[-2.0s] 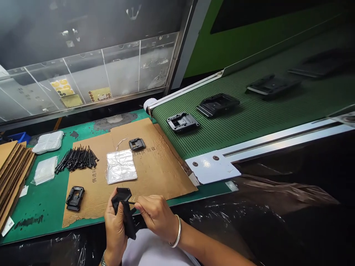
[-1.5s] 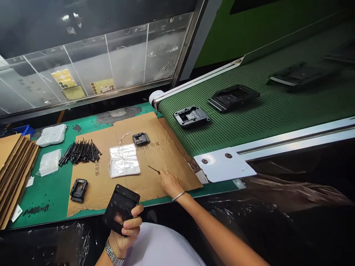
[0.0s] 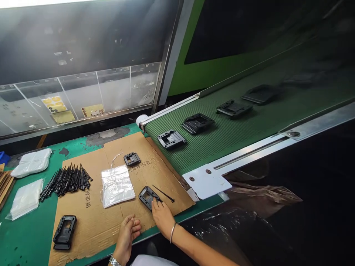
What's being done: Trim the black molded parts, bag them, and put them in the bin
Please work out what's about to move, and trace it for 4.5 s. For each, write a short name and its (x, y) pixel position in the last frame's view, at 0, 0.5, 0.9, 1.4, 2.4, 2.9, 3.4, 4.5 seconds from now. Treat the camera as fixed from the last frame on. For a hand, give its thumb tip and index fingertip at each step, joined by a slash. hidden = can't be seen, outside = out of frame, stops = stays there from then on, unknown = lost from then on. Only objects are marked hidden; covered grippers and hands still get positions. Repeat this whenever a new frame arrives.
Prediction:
black molded plastic part: (171, 139) (168, 139) (126, 201) (119, 220) hidden hidden (117, 230) (129, 245)
thin black trimming stick: (163, 194) (163, 194) (163, 194) (162, 191) hidden hidden (125, 243) (143, 227)
left hand: (133, 217)/(134, 217) (136, 213)/(136, 213) (124, 207)/(125, 199) (120, 219)/(118, 215) unknown
right hand: (157, 211)/(150, 205) (176, 142)/(172, 145) (135, 214)/(129, 214) (166, 195)/(165, 200) unknown

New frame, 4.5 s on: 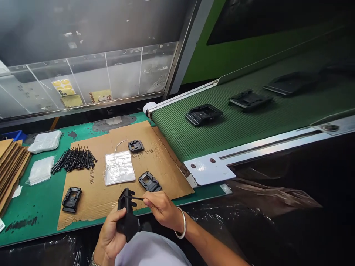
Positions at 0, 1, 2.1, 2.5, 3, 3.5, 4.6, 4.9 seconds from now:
black molded plastic part: (127, 214) (129, 216) (129, 237) (129, 226) (121, 201) (123, 216) (112, 224) (114, 215)
thin black trimming stick: (139, 199) (139, 216) (137, 223) (143, 212) (122, 219) (123, 210) (131, 188) (165, 172)
left hand: (129, 209)/(127, 200) (132, 206)/(131, 194) (128, 222)/(130, 209) (129, 213)/(131, 200) (120, 193)/(122, 192) (120, 202)/(118, 193) (120, 208)/(129, 199) (121, 206)/(125, 199)
right hand: (145, 201)/(148, 211) (144, 225)/(148, 235) (145, 221)/(153, 232) (147, 223)/(140, 220) (132, 221)/(132, 217) (130, 210)/(135, 215) (138, 184)/(140, 194) (165, 176)/(167, 178)

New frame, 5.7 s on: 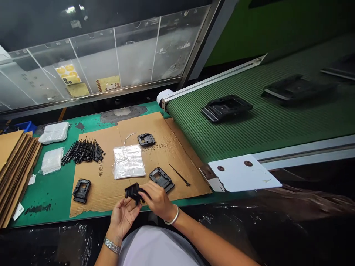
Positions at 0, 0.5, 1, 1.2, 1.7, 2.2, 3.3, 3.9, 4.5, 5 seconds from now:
black molded plastic part: (135, 194) (134, 196) (135, 191) (135, 191) (135, 191) (135, 191) (135, 191) (135, 191) (135, 191) (145, 198)
clear plastic bag: hidden (129, 161) (129, 161) (129, 161) (130, 160) (127, 159) (131, 197) (141, 205) (137, 194) (125, 193)
left hand: (127, 197)/(132, 198) (121, 191)/(120, 186) (115, 176)/(116, 172) (116, 176)/(117, 172) (117, 175)/(117, 169) (125, 175)/(125, 166) (121, 180)/(122, 174) (133, 203)/(130, 206) (126, 203)/(129, 197) (114, 191)/(116, 188)
right hand: (140, 192)/(139, 194) (127, 183)/(127, 184) (122, 173)/(123, 171) (123, 170)/(124, 170) (123, 168)/(123, 170) (122, 156)/(123, 160) (136, 185)/(141, 194) (140, 204)/(150, 210) (130, 205)/(132, 208) (149, 199)/(153, 206)

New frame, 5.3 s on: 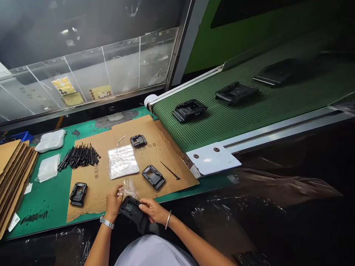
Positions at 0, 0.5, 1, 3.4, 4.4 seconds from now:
black molded plastic part: (135, 214) (130, 198) (128, 188) hidden hidden
black molded plastic part: (190, 110) (190, 110) (190, 110) hidden (178, 112)
left hand: (120, 191)/(123, 187) (125, 194)/(129, 190) (147, 205)/(152, 202) unknown
right hand: (138, 205)/(142, 211) (135, 205)/(134, 202) (135, 189)/(137, 180) unknown

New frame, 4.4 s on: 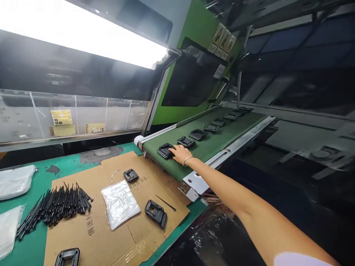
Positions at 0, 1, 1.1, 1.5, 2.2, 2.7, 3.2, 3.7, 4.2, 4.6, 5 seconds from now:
black molded plastic part: (166, 151) outside outside (162, 239) (164, 253) (170, 261) (169, 265) outside outside outside outside
thin black trimming stick: (166, 203) (167, 206) (167, 205) (184, 249) (171, 228) (180, 247) (183, 261) (171, 239) outside outside (181, 248)
right hand: (170, 148)/(169, 150) (173, 204)/(173, 207) (174, 206)/(174, 211) (201, 241)/(201, 257) (184, 222)/(187, 235) (197, 247)/(200, 257) (201, 245)/(201, 259) (183, 232)/(189, 247) (202, 256)/outside outside (195, 241)/(202, 258)

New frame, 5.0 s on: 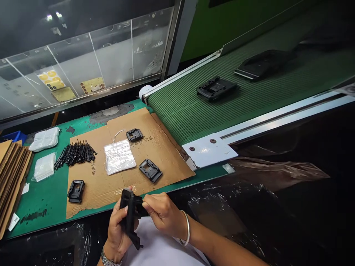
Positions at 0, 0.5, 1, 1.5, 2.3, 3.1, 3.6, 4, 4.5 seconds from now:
black molded plastic part: (131, 217) (139, 238) (132, 230) (129, 227) (133, 233) (137, 228) (133, 195) (130, 210) (123, 206)
thin black trimming stick: (140, 202) (141, 221) (142, 248) (138, 233) (144, 208) (143, 208) (133, 210) (130, 193) (130, 229)
left hand: (130, 208)/(130, 192) (132, 227)/(131, 209) (123, 215)/(127, 201) (121, 213)/(127, 200) (122, 220)/(130, 206) (127, 220)/(133, 207) (121, 186)/(127, 183) (127, 195)/(125, 185) (121, 192)/(120, 184)
right hand: (143, 204)/(149, 216) (146, 212)/(154, 223) (157, 237)/(167, 244) (148, 229)/(156, 236) (157, 211)/(158, 225) (150, 215)/(140, 218) (134, 211)/(140, 213) (139, 194)/(143, 204) (140, 222)/(147, 229)

